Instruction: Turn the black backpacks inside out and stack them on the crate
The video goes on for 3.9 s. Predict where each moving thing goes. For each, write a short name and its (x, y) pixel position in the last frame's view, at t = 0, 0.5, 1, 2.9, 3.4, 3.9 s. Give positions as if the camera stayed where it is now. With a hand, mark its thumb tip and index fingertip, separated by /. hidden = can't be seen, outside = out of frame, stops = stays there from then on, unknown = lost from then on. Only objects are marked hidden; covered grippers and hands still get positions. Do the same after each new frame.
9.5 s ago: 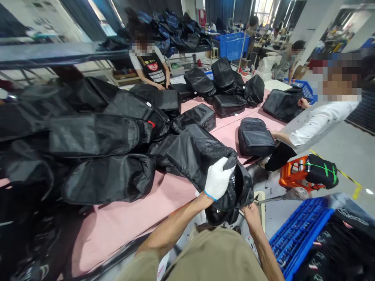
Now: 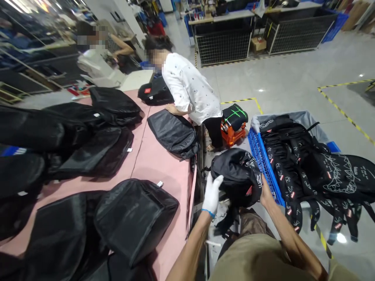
black backpack with white print: (236, 177) (234, 188) (242, 194) (345, 134) hidden hidden
black backpack with white print: (136, 219) (136, 219) (136, 219) (136, 219) (136, 218) (159, 228)
left hand: (221, 176)/(217, 169) (220, 187)/(221, 185) unknown

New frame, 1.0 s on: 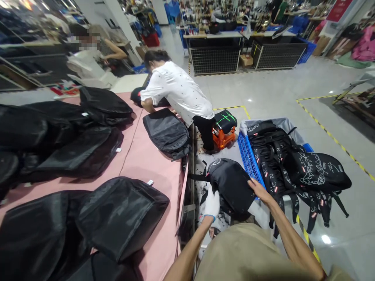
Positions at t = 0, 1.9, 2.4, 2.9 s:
black backpack with white print: (230, 186) (306, 131) hidden hidden
black backpack with white print: (123, 217) (123, 217) (121, 218) (143, 229)

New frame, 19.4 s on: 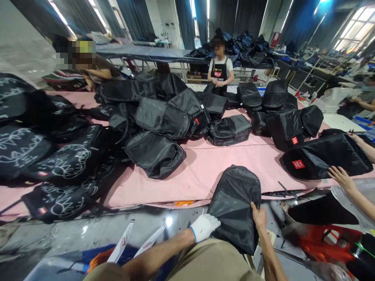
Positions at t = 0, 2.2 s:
black inside-out backpack: (236, 207) (279, 236)
left hand: (215, 228)/(218, 225) (269, 267)/outside
right hand: (253, 198)/(251, 200) outside/(307, 278)

